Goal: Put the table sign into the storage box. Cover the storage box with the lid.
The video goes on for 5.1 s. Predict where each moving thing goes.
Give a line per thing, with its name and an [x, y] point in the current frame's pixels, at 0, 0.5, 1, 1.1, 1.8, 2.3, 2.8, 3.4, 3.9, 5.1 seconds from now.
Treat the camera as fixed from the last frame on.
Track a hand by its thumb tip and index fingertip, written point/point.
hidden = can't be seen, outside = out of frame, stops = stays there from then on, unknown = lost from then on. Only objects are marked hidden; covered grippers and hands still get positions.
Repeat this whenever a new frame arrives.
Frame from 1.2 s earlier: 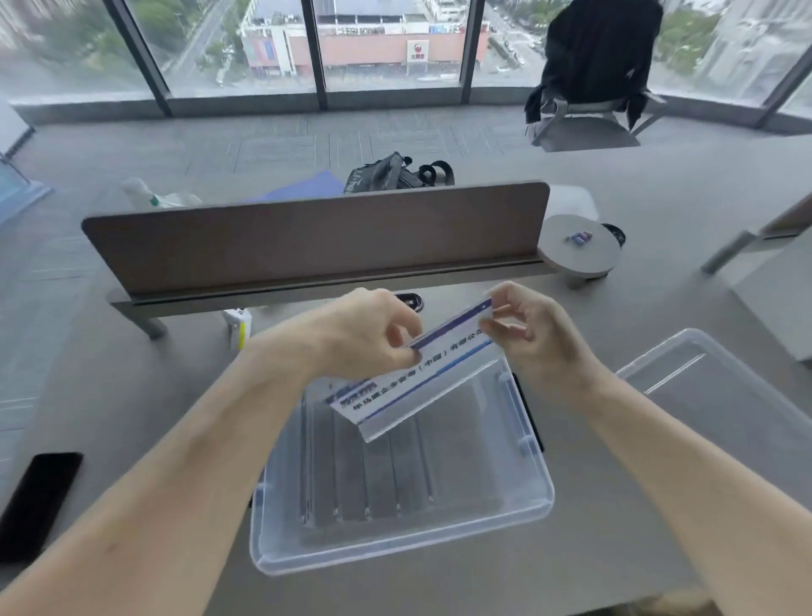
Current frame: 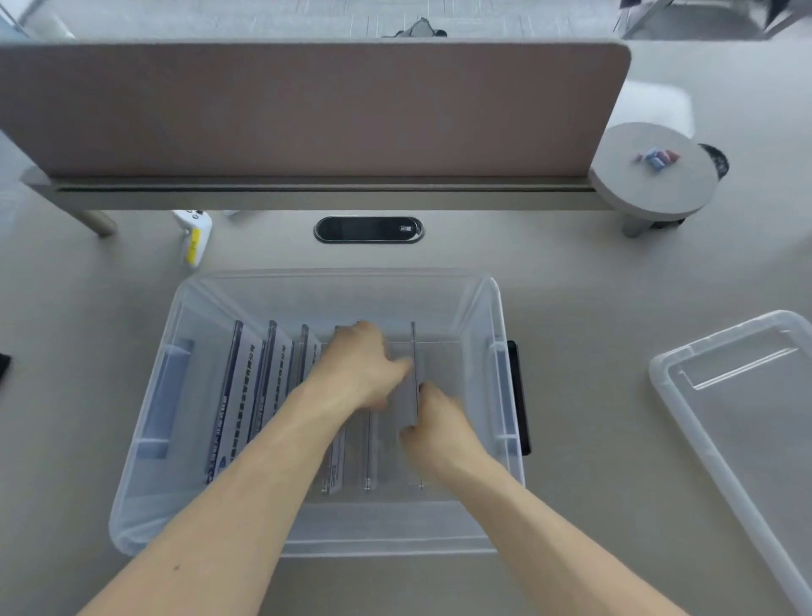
clear plastic storage box lid: [759, 438] [759, 438] [759, 438] [759, 438] [759, 438] [794, 467] [790, 449] [614, 243] [322, 391] [324, 405]
left hand: [402, 361]/[380, 379] [370, 377]/[358, 385] [404, 230]/[398, 223] [484, 141]/[479, 137] outside [781, 348]/[739, 323] [755, 331]/[754, 330] [439, 119]/[424, 98] [127, 356]/[127, 351] [159, 365]/[157, 367]
right hand: [414, 431]/[413, 412] [408, 430]/[408, 415] [458, 253]/[478, 240] [568, 206]/[576, 202] outside outside outside outside [505, 357]/[512, 331] [494, 371]/[505, 349]

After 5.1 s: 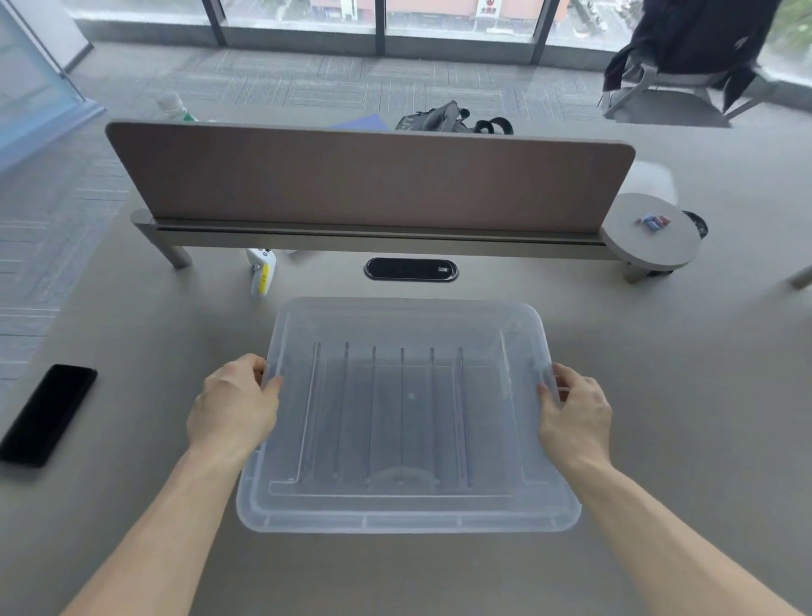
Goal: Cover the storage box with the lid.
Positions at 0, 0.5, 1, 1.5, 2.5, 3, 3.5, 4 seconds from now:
left hand: [275, 374]/[269, 376] [397, 404]/[368, 329] [396, 404]/[369, 337] [281, 345]/[287, 373] [322, 356]/[274, 321] [418, 383]/[393, 327] stops
right hand: [543, 384]/[549, 368] [401, 409]/[427, 336] [401, 412]/[427, 346] [403, 413]/[427, 348] [402, 412]/[427, 343] [536, 355]/[527, 401] [533, 372]/[560, 359] [464, 384]/[496, 330]

